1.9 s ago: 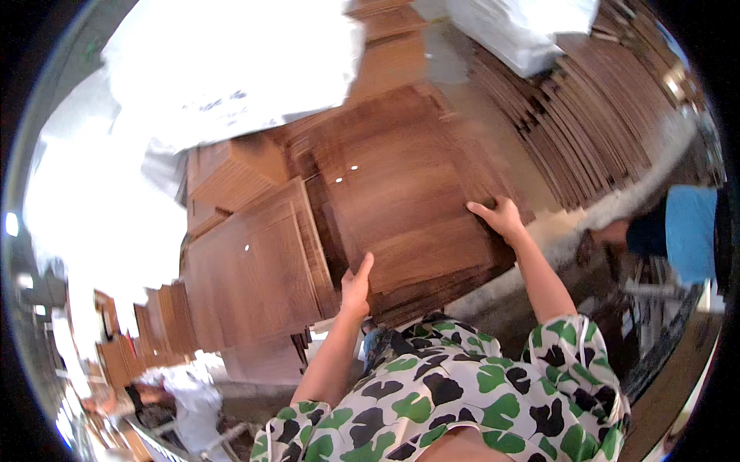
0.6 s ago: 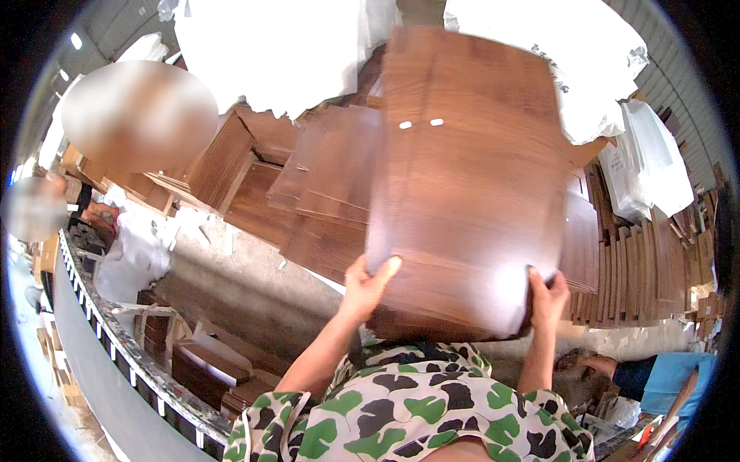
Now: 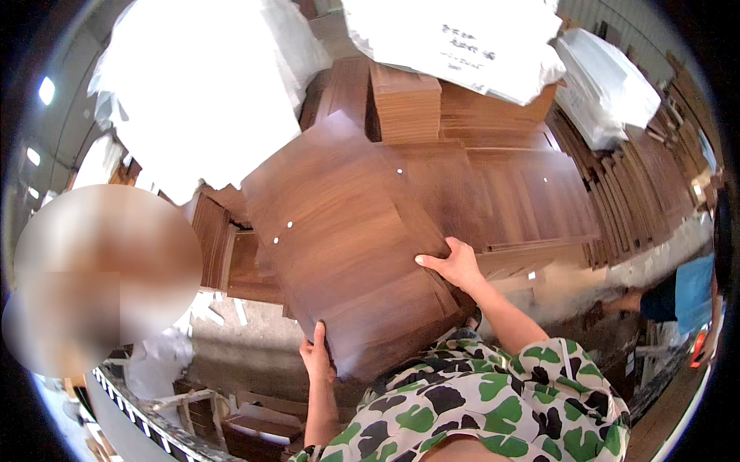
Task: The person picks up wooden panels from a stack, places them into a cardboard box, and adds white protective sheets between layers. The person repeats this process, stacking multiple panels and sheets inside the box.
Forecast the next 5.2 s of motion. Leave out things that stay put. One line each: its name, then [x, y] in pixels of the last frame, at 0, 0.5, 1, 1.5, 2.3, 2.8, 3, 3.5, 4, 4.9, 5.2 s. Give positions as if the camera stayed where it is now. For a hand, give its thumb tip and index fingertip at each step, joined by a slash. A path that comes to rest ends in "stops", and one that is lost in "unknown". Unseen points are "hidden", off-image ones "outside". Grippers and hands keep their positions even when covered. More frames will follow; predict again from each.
stack of brown wooden panels: [349, 245] [359, 249] [349, 271] [343, 274] [345, 260] [342, 261] [343, 260] [344, 258] [343, 264] [350, 255] [349, 257]
single brown wooden panel: [532, 199] [532, 199] [532, 199] [554, 205] [563, 241] [564, 226] [564, 235] [582, 298] [574, 272] [550, 227] [537, 220]
right hand: [420, 260]/[441, 250] [422, 260]/[447, 243] [551, 248]/[560, 252] [552, 248]/[561, 232] [573, 286]/[572, 289] [564, 264]/[565, 261] [571, 278]/[571, 272] [592, 332]/[593, 330] [583, 308]/[582, 304] [565, 248]/[562, 246] [549, 243]/[548, 250]

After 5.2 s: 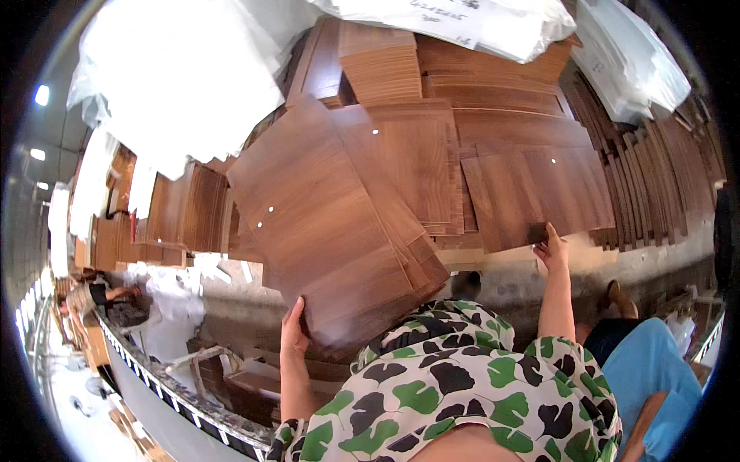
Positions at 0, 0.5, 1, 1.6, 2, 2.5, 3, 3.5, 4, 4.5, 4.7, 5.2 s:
stack of brown wooden panels: [327, 225] [328, 227] [335, 229] [387, 182] [572, 230] [574, 215] [546, 184] [552, 186] [553, 184] [548, 173] stops
single brown wooden panel: [538, 196] [477, 173] [477, 173] [477, 173] [477, 173] [477, 173] [477, 173] [477, 173] [477, 173] [477, 173] [477, 173] hidden
left hand: [297, 296]/[306, 295] [290, 276]/[299, 275] [287, 278]/[292, 278] [304, 274]/[305, 259] [498, 222]/[492, 216] [535, 222]/[517, 225] [515, 201]/[497, 206] [513, 190]/[491, 193] [519, 197]/[488, 210] [516, 201]/[485, 208] [515, 225]/[483, 219] [306, 324]/[311, 325]
right hand: [551, 223]/[550, 229] [402, 219]/[421, 211] [388, 235]/[419, 216] [465, 290]/[492, 275] [568, 314]/[573, 313] [608, 262]/[609, 263] [592, 212]/[592, 212] [591, 208]/[590, 207] [591, 210]/[591, 207] [586, 206]/[602, 206] [586, 191]/[593, 192] [487, 214]/[489, 208]

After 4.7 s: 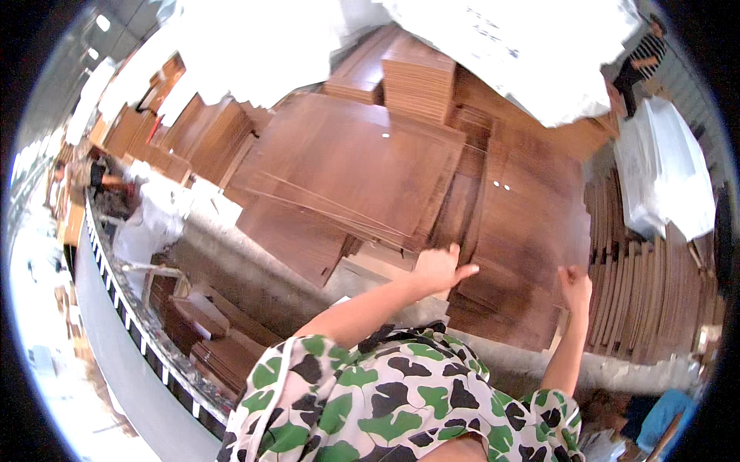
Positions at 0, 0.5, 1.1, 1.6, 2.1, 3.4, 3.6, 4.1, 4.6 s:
left hand: [473, 268]/[448, 252] [257, 274]/[260, 277] [273, 303]/[280, 308] [288, 326]/[288, 332] [237, 303]/[235, 303] [296, 289]/[289, 286] [297, 290]/[290, 287] [290, 292]/[285, 288] [284, 294]/[282, 288]
right hand: [560, 270]/[568, 275] [449, 244]/[454, 241] [375, 188]/[379, 179] [375, 196]/[379, 192] [268, 229]/[269, 223] [336, 388]/[340, 388] [357, 365]/[360, 366] [358, 376]/[360, 379] [364, 353]/[368, 357]

